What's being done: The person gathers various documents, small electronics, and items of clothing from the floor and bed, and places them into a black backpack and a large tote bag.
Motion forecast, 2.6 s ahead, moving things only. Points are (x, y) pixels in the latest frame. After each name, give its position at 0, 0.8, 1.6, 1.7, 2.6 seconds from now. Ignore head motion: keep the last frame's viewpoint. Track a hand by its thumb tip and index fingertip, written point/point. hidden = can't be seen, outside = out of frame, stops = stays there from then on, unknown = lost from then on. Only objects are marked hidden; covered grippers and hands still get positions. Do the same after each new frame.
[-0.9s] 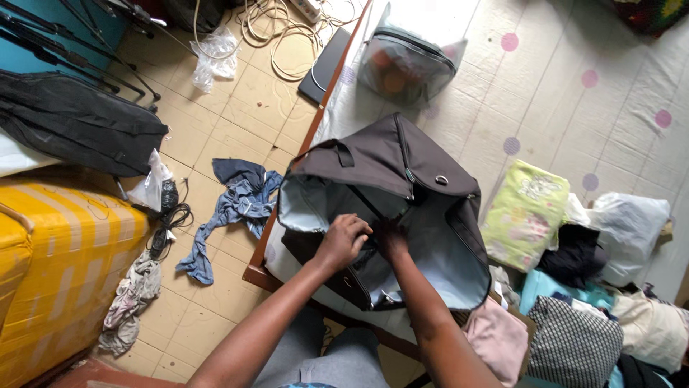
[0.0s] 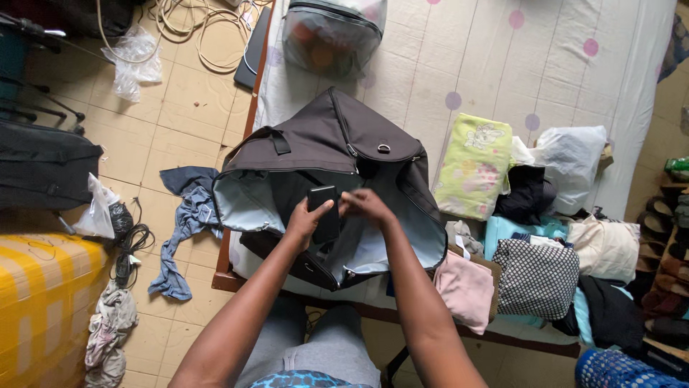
black rectangular power bank: (323, 212) (327, 229) (263, 311) (244, 315) (135, 210)
small black charger: hidden (366, 208) (287, 310) (263, 298) (196, 170)
left hand: (331, 204)/(329, 201) (328, 206)/(334, 211) (223, 303)/(266, 292) (199, 306)/(242, 297) (79, 189)/(142, 191)
right hand: (347, 197)/(343, 199) (371, 219)/(373, 197) (289, 318)/(280, 284) (256, 295)/(251, 278) (194, 156)/(195, 151)

